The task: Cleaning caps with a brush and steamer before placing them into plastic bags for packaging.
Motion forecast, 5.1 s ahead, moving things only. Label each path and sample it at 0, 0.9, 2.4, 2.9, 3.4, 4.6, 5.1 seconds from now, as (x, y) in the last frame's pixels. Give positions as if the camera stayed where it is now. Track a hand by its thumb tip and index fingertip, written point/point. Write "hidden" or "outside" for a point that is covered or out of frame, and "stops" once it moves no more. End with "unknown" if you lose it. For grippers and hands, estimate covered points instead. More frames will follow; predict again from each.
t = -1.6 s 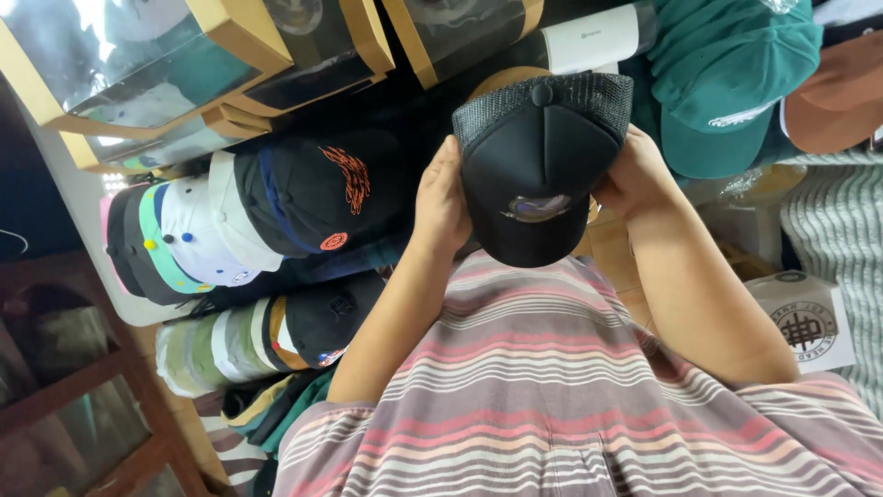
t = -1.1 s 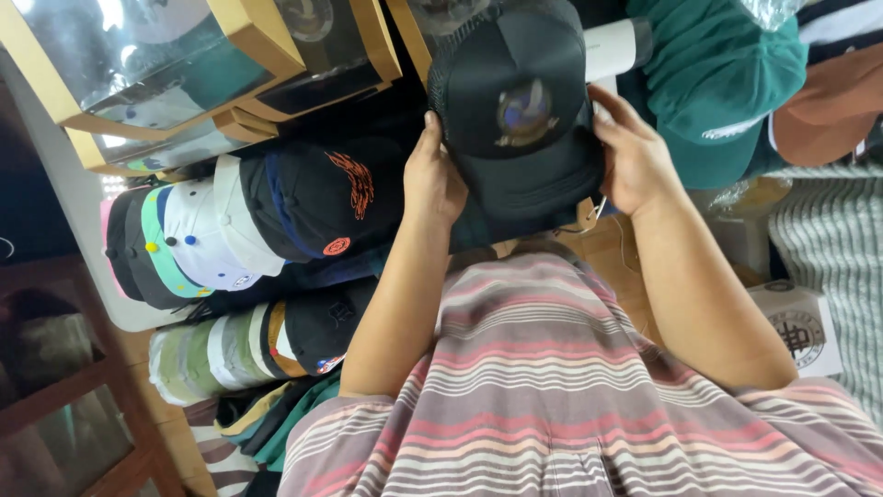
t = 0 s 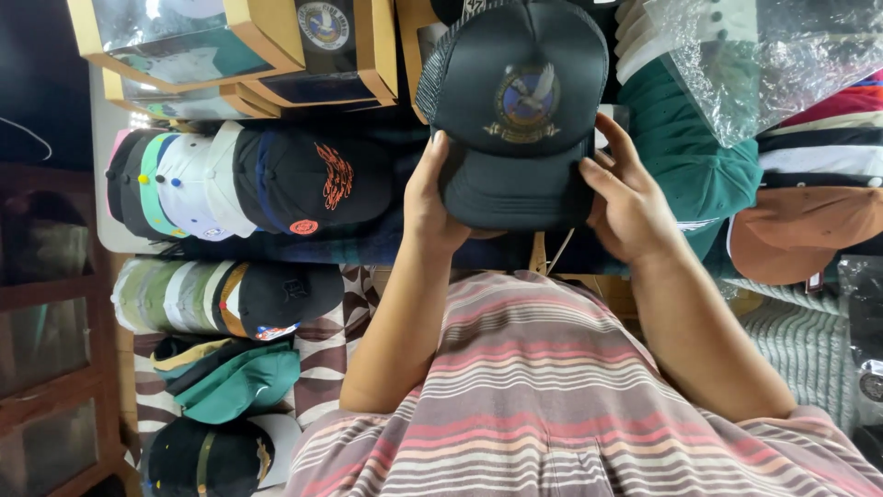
black trucker cap with eagle emblem: (516, 116) (551, 143) (541, 161) (524, 211) (514, 181) (488, 173) (455, 179)
clear plastic bag: (773, 58) (773, 58) (773, 58) (773, 58) (773, 58) (773, 58) outside
left hand: (438, 138)/(455, 110) (441, 151)/(472, 128) (435, 123)/(464, 103) (442, 161)/(473, 170) (425, 144)/(437, 135) (452, 183)/(413, 145) (632, 197)/(633, 168)
right hand: (587, 160)/(597, 115) (628, 22)/(606, 4) (636, 135)/(615, 132) (587, 171)/(576, 176) (564, 145)/(560, 149) (691, 142)/(675, 136) (727, 125)/(771, 91)

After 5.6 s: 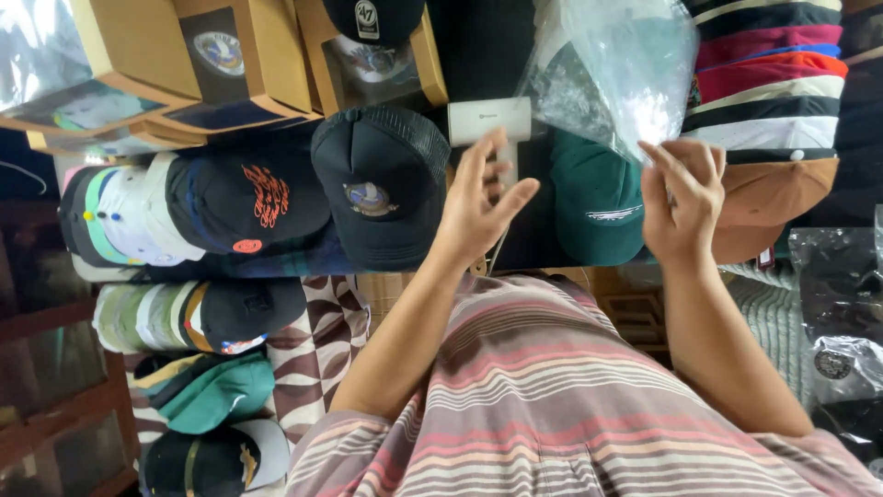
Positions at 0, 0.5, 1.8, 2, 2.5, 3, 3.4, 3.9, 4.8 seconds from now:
clear plastic bag: (614, 69) (642, 144) outside outside outside outside outside hidden outside
left hand: (532, 189)/(502, 136) (583, 145)/(574, 132) outside outside outside outside outside outside outside
right hand: (642, 165)/(638, 147) (701, 220)/(689, 195) unknown

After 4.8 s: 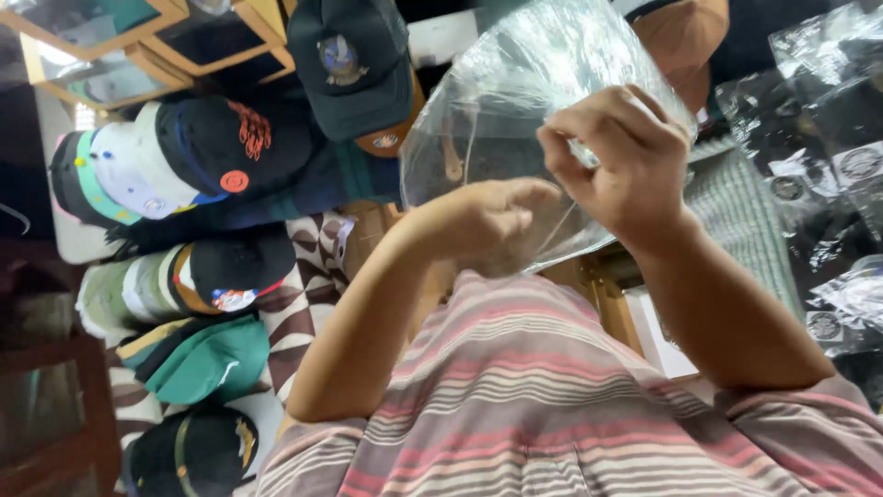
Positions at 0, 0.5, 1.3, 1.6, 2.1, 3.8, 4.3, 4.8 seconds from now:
black trucker cap with eagle emblem: (350, 62) (350, 62) (350, 62) (350, 62) (350, 62) (317, 97) (411, 89) (577, 75)
clear plastic bag: (531, 124) (454, 111) (474, 142) (489, 154) (544, 150) (83, 358) outside (162, 158)
left hand: (519, 217)/(547, 195) (486, 129)/(437, 101) (543, 64)/(509, 0) (535, 70)/(547, 12) (572, 134)/(558, 75) (9, 468)/outside outside (238, 91)/(241, 68)
right hand: (544, 130)/(553, 135) (507, 188)/(505, 188) (495, 249)/(501, 250) (512, 270)/(520, 268) (564, 207)/(573, 207) (322, 90)/(328, 92) unknown

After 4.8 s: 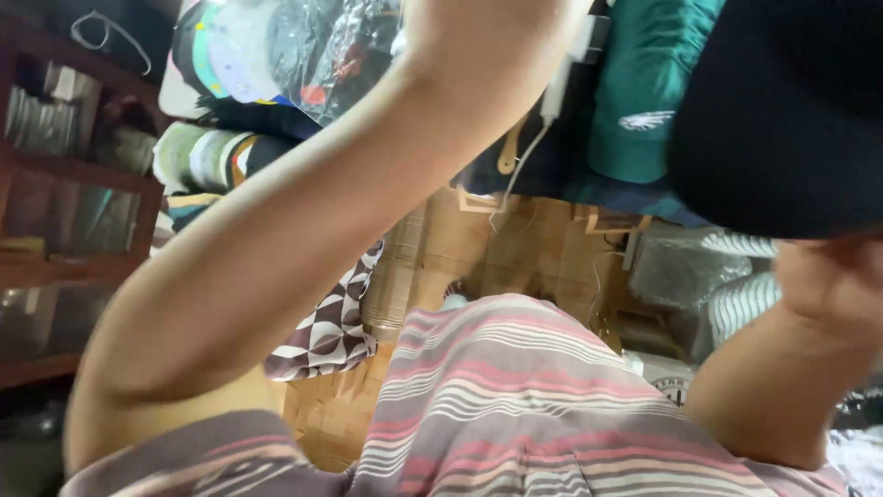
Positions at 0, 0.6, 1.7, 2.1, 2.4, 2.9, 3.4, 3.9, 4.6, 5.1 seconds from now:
black trucker cap with eagle emblem: (786, 117) (752, 161) (734, 184) (732, 180) (743, 151) (756, 121) (786, 111) outside (810, 40) outside
clear plastic bag: (338, 62) (515, 95) (701, 126) (699, 121) (717, 127) (750, 141) (787, 145) outside (792, 150) (749, 131)
left hand: (431, 18)/outside (607, 70)/(639, 43) (728, 213)/(787, 172) (729, 181)/(800, 136) (757, 249)/(798, 223) (788, 295)/(853, 283) (794, 302)/(869, 290) (840, 365)/outside (648, 29)/outside (647, 55)/outside
right hand: (880, 222)/(870, 206) (737, 255)/(724, 247) (717, 266)/(729, 268) (753, 251)/(751, 245) (799, 244)/(791, 224) (809, 232)/(864, 225) (819, 226)/outside outside outside (819, 93)/(833, 31)

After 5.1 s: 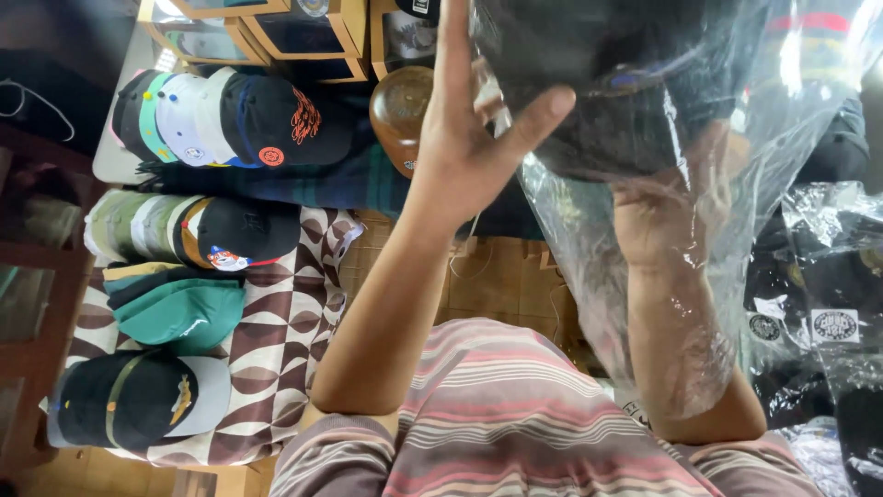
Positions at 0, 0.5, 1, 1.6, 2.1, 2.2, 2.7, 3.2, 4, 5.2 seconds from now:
black trucker cap with eagle emblem: (621, 76) (512, 112) (433, 163) (422, 145) (420, 134) (425, 133) (409, 104) (415, 115) (360, 59) (382, 85)
clear plastic bag: (648, 173) (551, 155) (463, 182) (444, 174) (433, 163) (429, 153) (447, 141) (455, 155) (413, 71) (401, 56)
left hand: (564, 112)/outside (466, 193)/(406, 140) (344, 172)/(363, 150) (322, 115)/(337, 126) (336, 75)/(345, 69) (329, 70)/(347, 68) (352, 67)/(372, 75) (376, 72)/(379, 78) (317, 81)/(322, 67) (355, 7)/outside
right hand: (696, 147)/(697, 103) (597, 188)/(578, 168) (505, 202)/(498, 211) (462, 182)/(470, 185) (442, 183)/(467, 166) (444, 200)/(483, 179) (450, 162)/(466, 150) (457, 158)/(464, 149) (508, 254)/(505, 255) (472, 71)/(472, 73)

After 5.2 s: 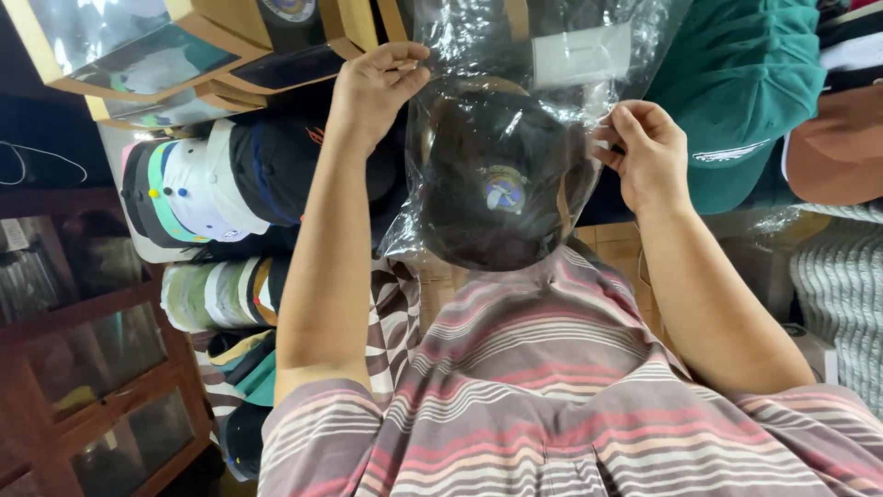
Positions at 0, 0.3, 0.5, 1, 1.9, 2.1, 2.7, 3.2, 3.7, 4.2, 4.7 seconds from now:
black trucker cap with eagle emblem: (494, 177) (509, 177) (510, 174) (494, 186) (485, 337) (506, 334) (681, 378) outside (723, 417) outside outside
clear plastic bag: (510, 124) (521, 123) (518, 126) (502, 157) (489, 325) (512, 316) (686, 367) outside (746, 419) outside outside
left hand: (429, 76)/(426, 55) (414, 87)/(410, 65) (418, 97)/(411, 64) (375, 137)/(362, 138) (401, 223)/(461, 241) (393, 242)/(473, 246) (597, 306)/(668, 334) outside outside outside outside
right hand: (622, 112)/(620, 111) (630, 99)/(675, 47) (626, 95)/(643, 52) (654, 116)/(657, 118) (650, 331)/(615, 338) (657, 358)/(634, 365) outside/(713, 479) outside (724, 486)/(734, 467) outside outside

